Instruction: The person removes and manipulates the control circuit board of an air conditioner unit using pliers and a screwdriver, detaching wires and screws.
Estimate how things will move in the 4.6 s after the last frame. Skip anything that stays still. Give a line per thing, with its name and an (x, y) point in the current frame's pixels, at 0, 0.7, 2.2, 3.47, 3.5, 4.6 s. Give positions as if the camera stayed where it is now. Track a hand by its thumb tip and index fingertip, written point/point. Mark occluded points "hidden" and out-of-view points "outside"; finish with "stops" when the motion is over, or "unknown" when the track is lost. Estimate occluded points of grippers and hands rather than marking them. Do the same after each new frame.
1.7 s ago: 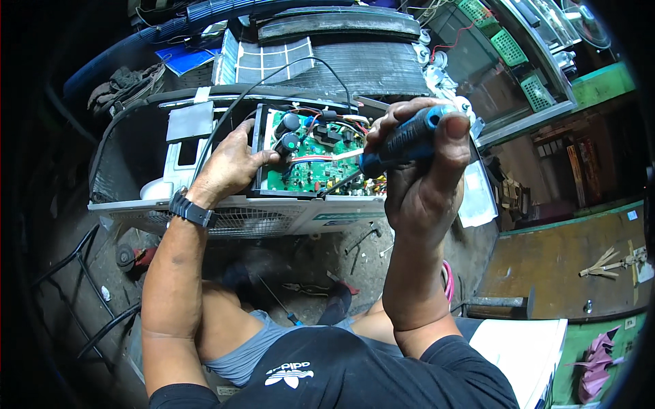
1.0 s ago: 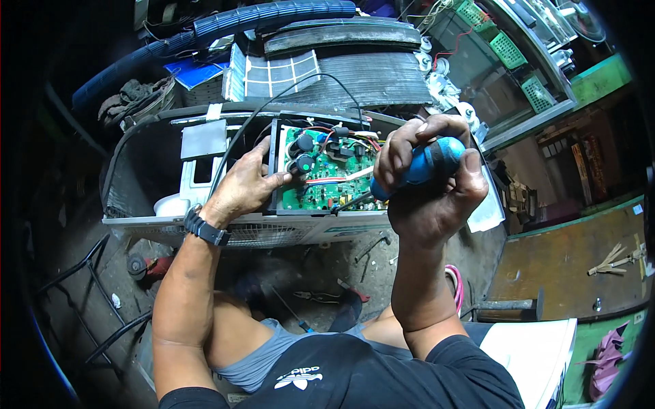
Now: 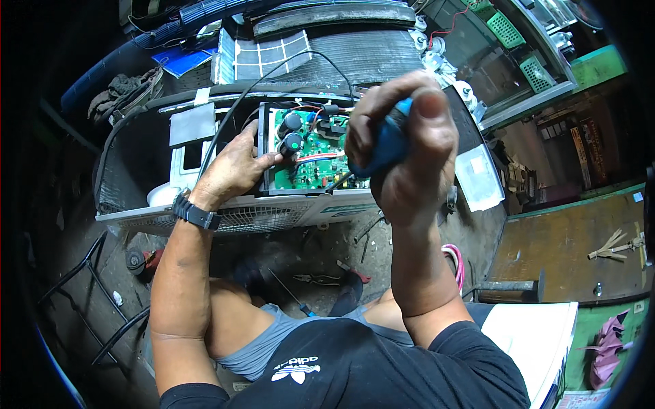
blue-handled screwdriver: (381, 148) (410, 161) (443, 133) (421, 139) (421, 139) (421, 125)
green control circuit board in black tray: (321, 149) (327, 149) (296, 165) (348, 154) (348, 154) (340, 155)
left hand: (281, 157)/(260, 126) (279, 155)/(264, 126) (265, 152)/(256, 122) (279, 149)/(274, 127) (279, 150)/(274, 128) (257, 153)/(253, 113)
right hand: (442, 105)/(386, 103) (471, 151)/(405, 119) (437, 139)/(417, 107) (408, 143)/(411, 107) (409, 143)/(411, 108) (433, 123)/(390, 116)

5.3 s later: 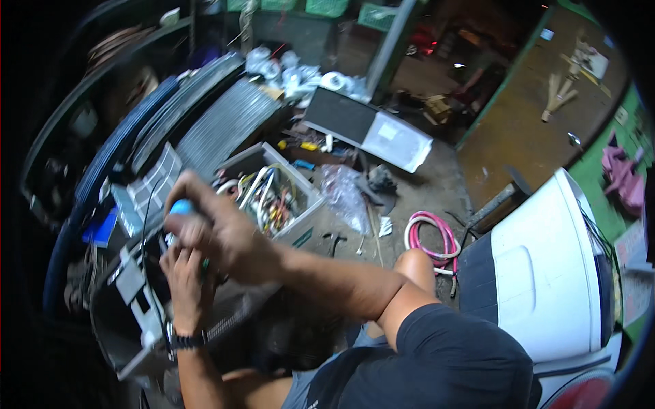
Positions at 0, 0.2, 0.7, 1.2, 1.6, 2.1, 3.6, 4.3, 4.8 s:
blue-handled screwdriver: (184, 216) (209, 228) (215, 231) (215, 221) (194, 204) (200, 202) (233, 212) (190, 218) (215, 203)
green control circuit board in black tray: (241, 220) (229, 241) (227, 238) (229, 237) (247, 221) (246, 222) (223, 240) (222, 245) (250, 219)
left hand: (214, 263)/(208, 245) (211, 254)/(215, 237) (202, 253)/(196, 229) (205, 251)/(192, 224) (202, 280)/(177, 261) (191, 273)/(180, 260) (194, 269)/(184, 260) (190, 273)/(180, 261) (189, 275)/(180, 261)
right hand: (175, 224)/(180, 209) (216, 212)/(193, 204) (221, 196)/(204, 203) (205, 206)/(197, 195) (184, 213)/(184, 203) (191, 213)/(185, 208) (241, 204)/(205, 214) (174, 250)/(177, 228) (203, 221)/(207, 204)

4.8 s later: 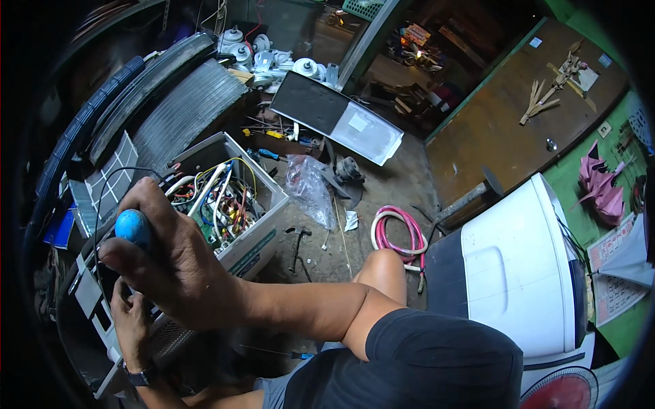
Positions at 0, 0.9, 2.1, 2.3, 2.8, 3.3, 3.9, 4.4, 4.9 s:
blue-handled screwdriver: (134, 230) (138, 266) (135, 236) (109, 264) (139, 260) (175, 250) (206, 268) (168, 275) (146, 268)
green control circuit board in black tray: (200, 220) (172, 246) stops
right hand: (116, 263)/(130, 228) (138, 241)/(122, 218) (155, 216)/(129, 236) (101, 266)/(114, 256) (136, 219)/(134, 257) (145, 209)/(137, 211) (174, 272)/(192, 254) (155, 302)/(136, 264) (128, 272)/(128, 232)

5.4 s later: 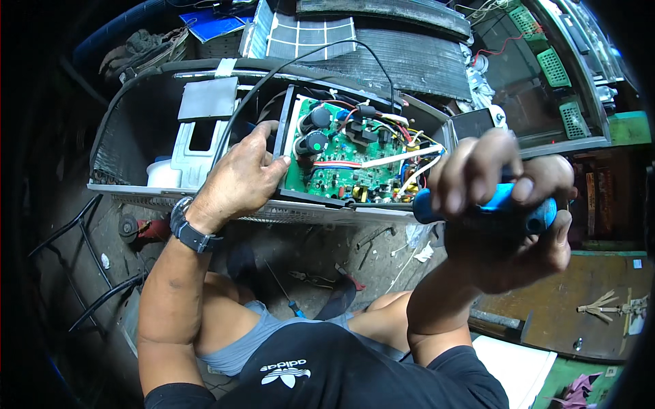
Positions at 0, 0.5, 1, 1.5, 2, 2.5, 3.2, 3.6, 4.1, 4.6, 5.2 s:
blue-handled screwdriver: (450, 207) (442, 204) (440, 220) (510, 264) (525, 275) (494, 219) (467, 196) (474, 168) (481, 178) (518, 234) (523, 241)
left hand: (287, 161)/(274, 130) (289, 161)/(275, 132) (287, 163)/(274, 135) (281, 168)/(269, 136) (281, 169)/(268, 133) (282, 169)/(270, 137) (299, 194)/(298, 123) (318, 212)/(300, 179) (314, 209)/(279, 175) (324, 200)/(288, 178) (325, 202)/(290, 175)
right hand: (573, 222)/(518, 187) (588, 217)/(523, 222) (579, 243)/(520, 245) (612, 248)/(604, 257) (588, 274)/(576, 291) (530, 155)/(544, 170) (595, 212)/(513, 180) (575, 156)/(489, 118) (558, 185)/(482, 176) (603, 223)/(579, 225) (607, 224)/(593, 230)

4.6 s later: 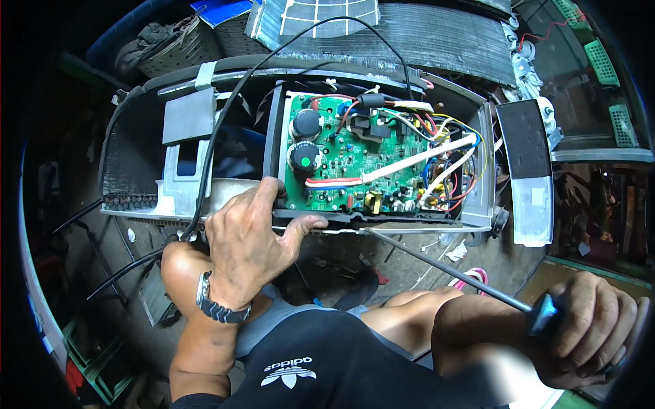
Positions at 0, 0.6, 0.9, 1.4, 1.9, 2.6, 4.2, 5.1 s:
blue-handled screwdriver: (535, 313) (543, 309) (533, 296) (452, 268) (481, 261) (482, 277) hidden (501, 322)
green control circuit board in black tray: (366, 156) (367, 158) (367, 158) (363, 157) (370, 156) (385, 138) (379, 166) (382, 160)
left hand: (320, 220)/(278, 195) (320, 222)/(280, 192) (319, 222)/(277, 195) (323, 223)/(279, 195) (325, 221)/(281, 192) (286, 209)/(258, 186) (299, 209)/(264, 192) (297, 208)/(263, 188)

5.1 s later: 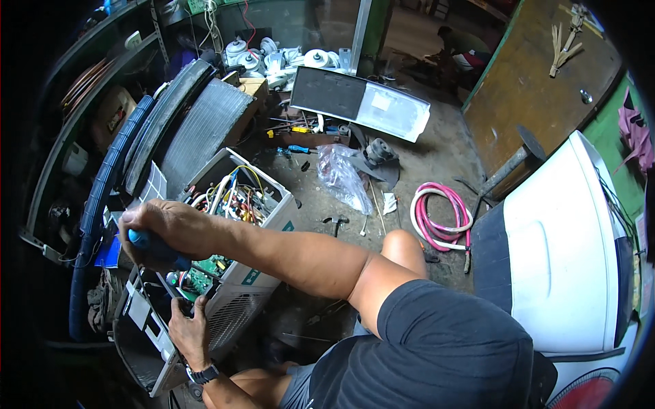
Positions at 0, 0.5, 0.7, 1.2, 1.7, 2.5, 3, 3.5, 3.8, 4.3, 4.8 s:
blue-handled screwdriver: (162, 251) (155, 244) (157, 259) (153, 255) (143, 262) (161, 254) (178, 230) (240, 134) (268, 188) (258, 188) (263, 183)
green control circuit board in black tray: (210, 240) (212, 244) (198, 254) (215, 245) (211, 249) (210, 244) (204, 245) (201, 242) (202, 241) (206, 238) (209, 238)
left hand: (200, 299)/(185, 307) (204, 298)/(183, 301) (204, 297)/(184, 305) (208, 294)/(189, 302) (204, 298)/(188, 309) (202, 296)/(184, 304) (201, 286)/(181, 297) (199, 280)/(176, 292) (201, 284)/(179, 296) (174, 274)/(167, 273) (179, 283)/(161, 268)
right hand: (124, 230)/(132, 250) (129, 213)/(130, 236) (126, 220)/(129, 230) (125, 219)/(129, 243) (115, 244)/(116, 234) (130, 217)/(130, 233) (158, 158)/(145, 179) (217, 144)/(226, 140) (266, 202)/(271, 190) stops

